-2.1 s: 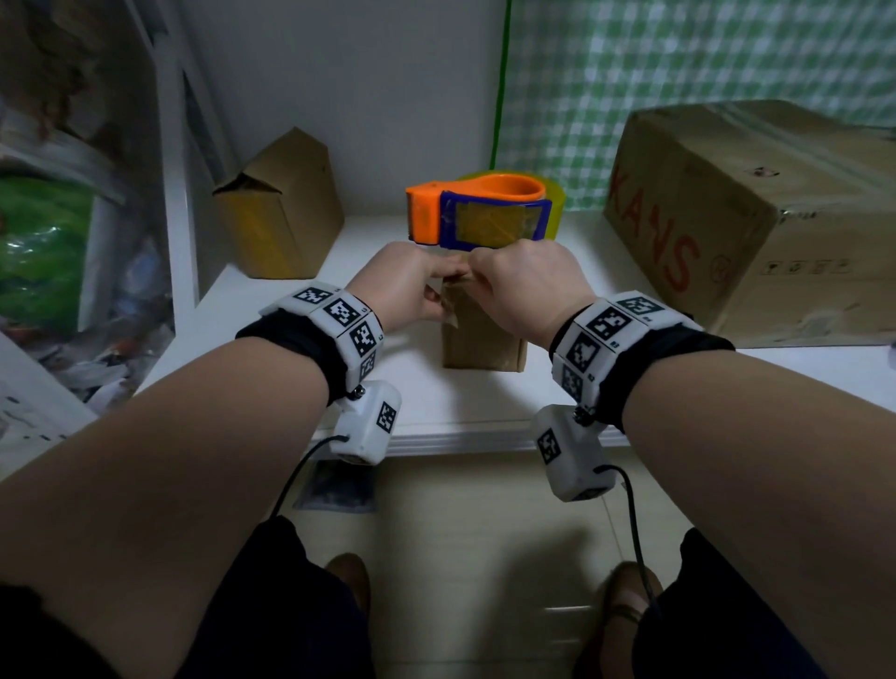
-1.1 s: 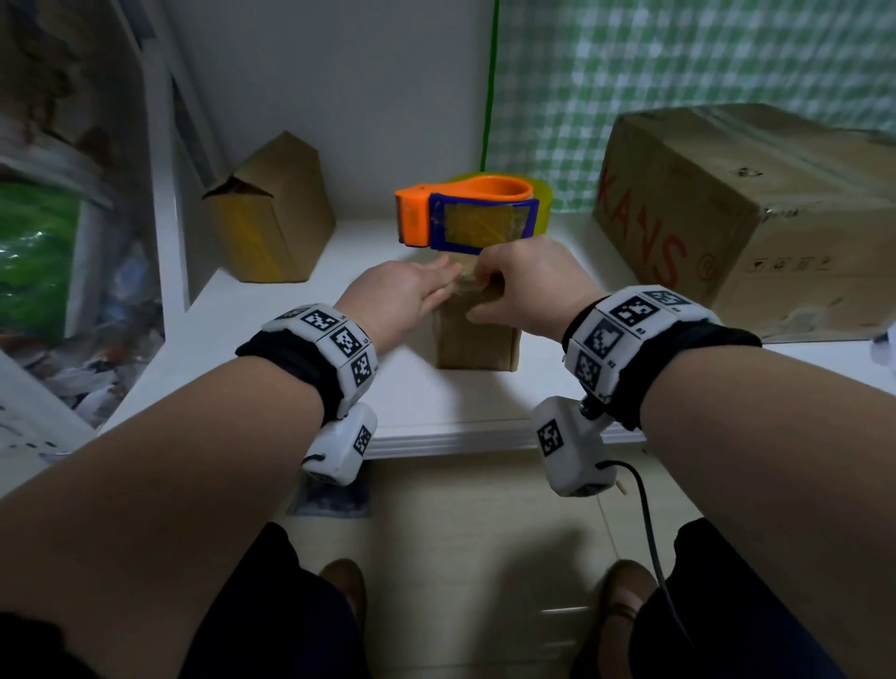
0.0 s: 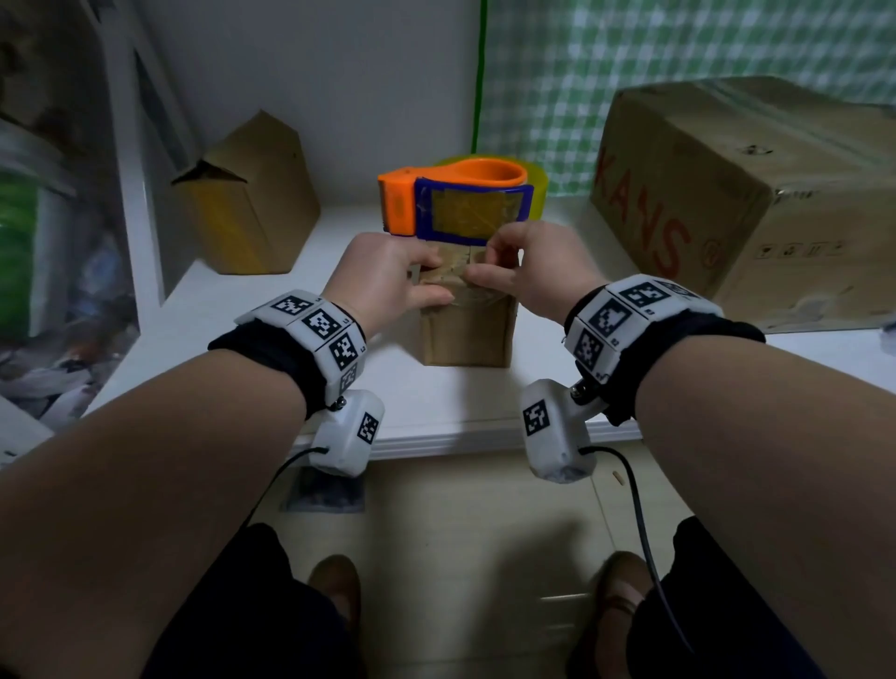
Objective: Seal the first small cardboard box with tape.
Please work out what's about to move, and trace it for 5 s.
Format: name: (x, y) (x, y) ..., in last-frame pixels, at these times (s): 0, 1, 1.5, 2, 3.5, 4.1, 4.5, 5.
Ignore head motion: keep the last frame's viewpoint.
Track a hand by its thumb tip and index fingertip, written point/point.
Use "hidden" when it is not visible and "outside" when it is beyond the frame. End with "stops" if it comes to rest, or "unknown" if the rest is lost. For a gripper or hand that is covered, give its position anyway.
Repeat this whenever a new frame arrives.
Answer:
long narrow cardboard box: (468, 294) (471, 290) (471, 295) (470, 297) (478, 293) (482, 246) (528, 294) (563, 341)
orange and blue tape dispenser: (462, 200) (462, 200) (462, 200) (462, 200) (459, 196) (568, 189) (611, 146) (589, 225)
left hand: (451, 296)/(438, 259) (474, 304)/(442, 268) (474, 291)/(440, 269) (459, 304)/(439, 277) (498, 275)/(443, 272) (536, 272)/(466, 236) (434, 282)/(461, 210) (587, 313)/(538, 284)
right hand: (465, 266)/(493, 269) (477, 281)/(500, 271) (489, 301)/(519, 279) (485, 299)/(519, 278) (497, 235)/(507, 176) (558, 213)/(599, 211) (603, 177)/(642, 160) (583, 251)/(620, 239)

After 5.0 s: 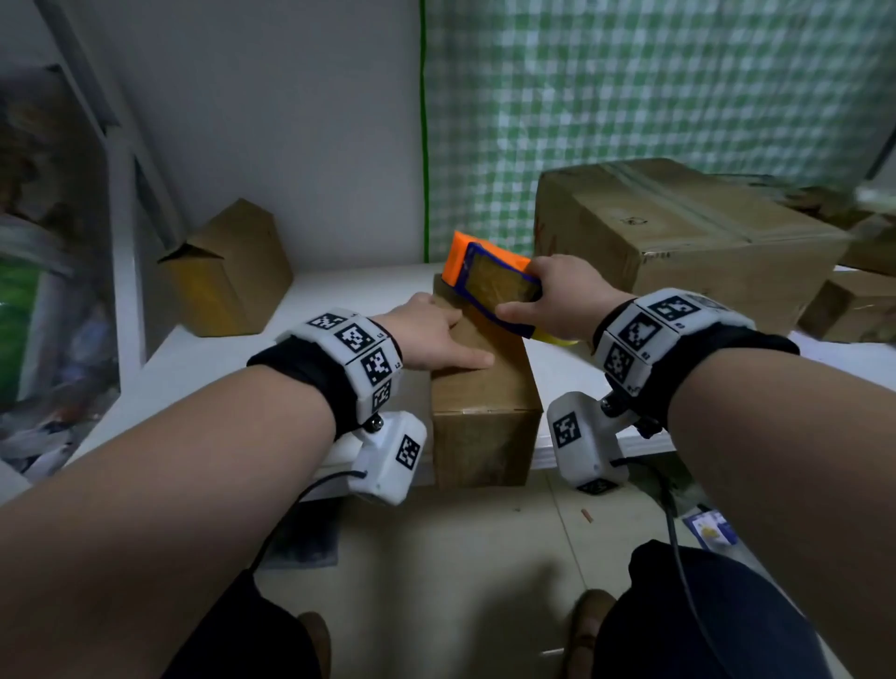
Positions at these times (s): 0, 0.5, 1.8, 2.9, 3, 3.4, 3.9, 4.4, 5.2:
long narrow cardboard box: (483, 381) (469, 365) (452, 356) stops
orange and blue tape dispenser: (497, 286) (495, 288) (532, 296) (563, 318) (558, 325) (537, 340) (510, 328) (505, 332) (488, 335)
left hand: (495, 356)/(464, 334) (474, 392)/(464, 352) (439, 278)/(442, 278) (395, 289)/(400, 296) (394, 300)/(396, 313) (392, 341)/(389, 353) (387, 353)/(384, 360) (396, 362)/(393, 372) (404, 367)/(408, 388)
right hand: (491, 307)/(522, 296) (494, 309)/(519, 295) (548, 242)/(554, 275) (543, 254)/(556, 281) (535, 261)/(552, 286) (504, 264)/(536, 287) (473, 266)/(513, 289) (491, 280)/(502, 285) (482, 267)/(511, 287)

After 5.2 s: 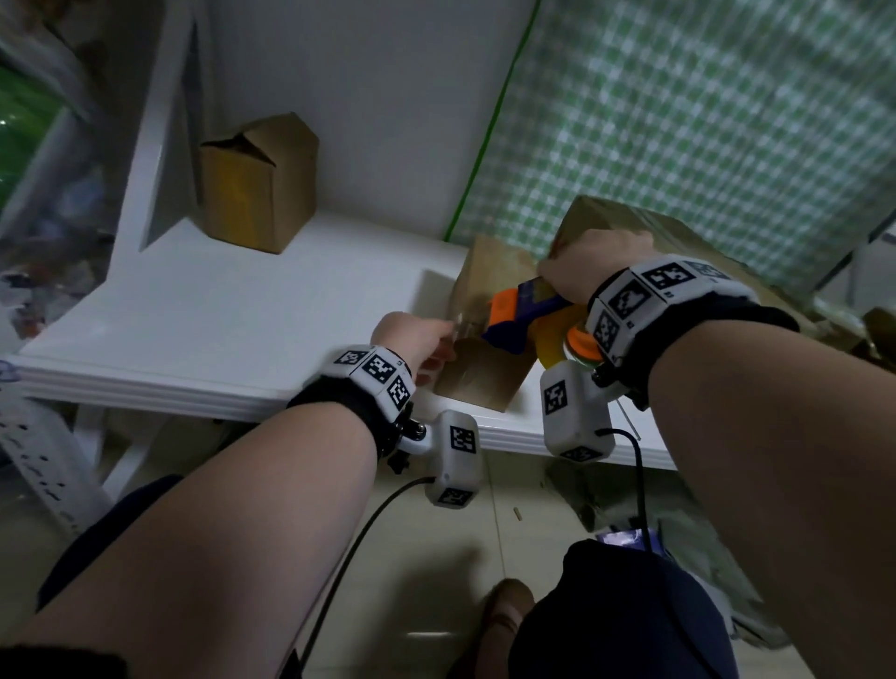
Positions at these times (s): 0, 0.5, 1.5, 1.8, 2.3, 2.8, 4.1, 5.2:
long narrow cardboard box: (486, 322) (484, 323) (493, 322) (482, 327) (476, 325) (481, 326) (486, 307) (495, 290)
orange and blue tape dispenser: (546, 319) (545, 322) (556, 323) (557, 319) (573, 324) (572, 323) (622, 356) (566, 359)
left hand: (455, 326)/(455, 346) (445, 280)/(460, 308) (481, 367)/(492, 306) (455, 331)/(484, 305) (456, 327)/(471, 305) (471, 330)/(469, 313) (452, 327)/(475, 279) (464, 355)/(500, 283)
right hand: (554, 258)/(574, 283) (554, 262)/(578, 284) (561, 262)/(565, 272) (580, 261)/(569, 279) (577, 267)/(602, 288) (565, 263)/(567, 297) (611, 297)/(621, 332) (574, 309)/(578, 347)

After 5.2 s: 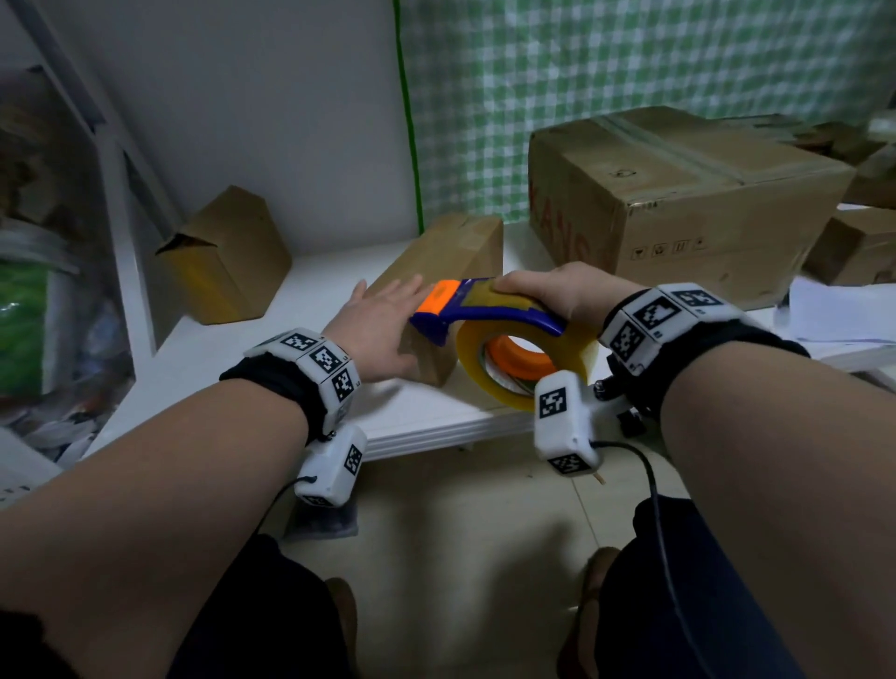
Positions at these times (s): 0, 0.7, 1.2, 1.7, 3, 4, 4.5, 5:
long narrow cardboard box: (441, 280) (448, 284) (451, 285) (451, 290) (416, 324) (425, 338) (425, 343) (436, 341)
orange and blue tape dispenser: (504, 333) (543, 359) (517, 359) (508, 389) (406, 246) (414, 247) stops
left hand: (418, 359)/(431, 275) (414, 349)/(437, 284) (440, 302)/(434, 275) (441, 313)/(430, 301) (397, 312)/(416, 300) (427, 316)/(431, 311) (419, 320)/(434, 309) (430, 313)/(441, 308)
right hand: (488, 280)/(518, 314) (520, 303)/(542, 337) (502, 306)/(496, 317) (492, 334)/(508, 361) (415, 263)/(428, 232) (441, 327)/(440, 306) (431, 319)/(436, 310) (460, 338)/(454, 333)

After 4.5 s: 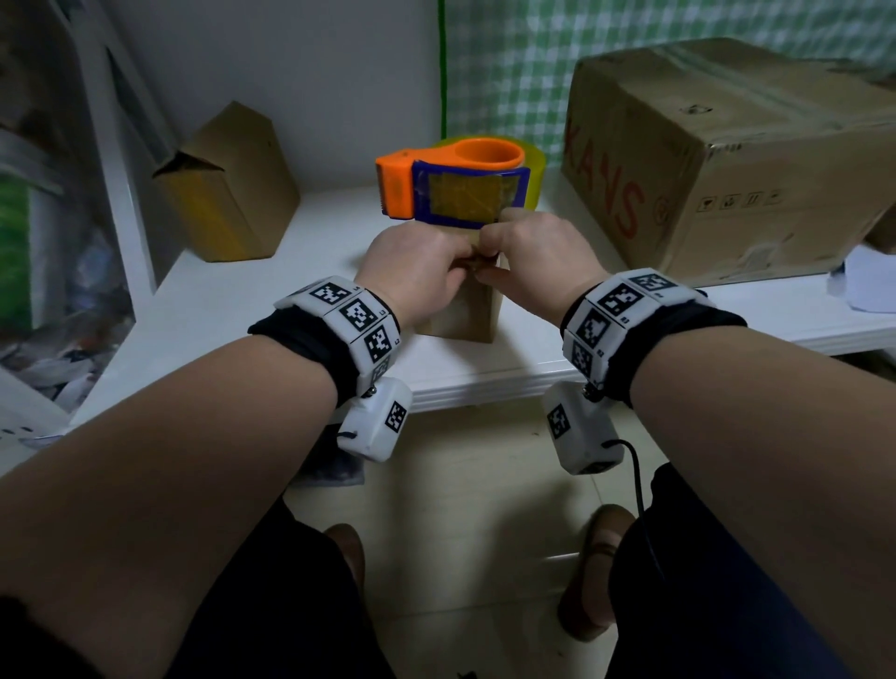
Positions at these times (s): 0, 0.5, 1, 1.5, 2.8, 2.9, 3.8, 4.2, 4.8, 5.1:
long narrow cardboard box: (469, 291) (482, 290) (463, 271) (459, 286) (462, 270) (464, 270) (464, 274) (466, 276) (474, 274) (477, 276)
left hand: (464, 265)/(479, 254) (478, 258)/(488, 253) (397, 276)/(439, 242) (435, 282)/(446, 249) (435, 227)/(427, 260) (439, 230)/(426, 255) (446, 281)/(431, 252) (474, 256)/(431, 250) (497, 259)/(442, 250) (507, 258)/(443, 250)
right hand: (479, 265)/(483, 255) (508, 287)/(504, 281) (482, 275)/(493, 247) (441, 251)/(446, 235) (464, 217)/(490, 253) (472, 222)/(483, 248) (467, 238)/(482, 248) (479, 234)/(480, 240) (492, 232)/(479, 242) (500, 228)/(481, 249)

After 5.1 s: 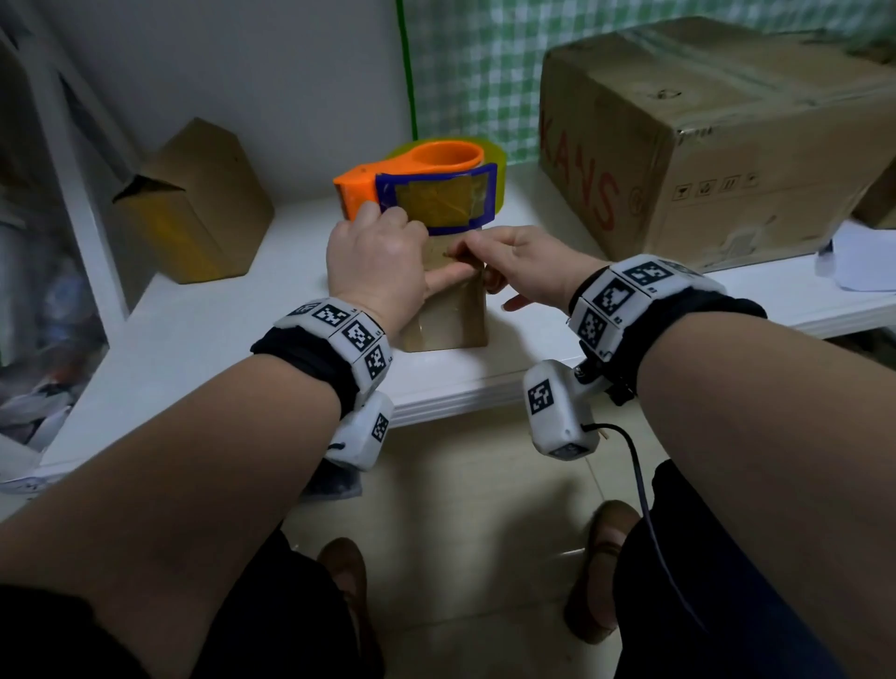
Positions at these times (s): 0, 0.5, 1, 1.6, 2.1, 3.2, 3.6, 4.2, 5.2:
long narrow cardboard box: (447, 284) (442, 281) (435, 281) (434, 282) (434, 283) (425, 277) (422, 272) (495, 187) outside
orange and blue tape dispenser: (424, 185) (424, 185) (424, 185) (424, 185) (424, 185) (406, 182) (375, 183) (395, 218) (417, 272)
left hand: (475, 264)/(410, 259) (449, 274)/(404, 256) (414, 298)/(388, 270) (413, 309)/(391, 267) (416, 300)/(390, 266) (398, 199)/(390, 151) (372, 202)/(363, 164) (394, 231)/(385, 207) outside
right hand: (464, 233)/(447, 256) (450, 253)/(447, 249) (459, 282)/(449, 239) (460, 298)/(452, 248) (453, 296)/(455, 251) (376, 259)/(443, 219) (386, 265)/(438, 213) (484, 200)/(553, 146) (663, 56)/outside

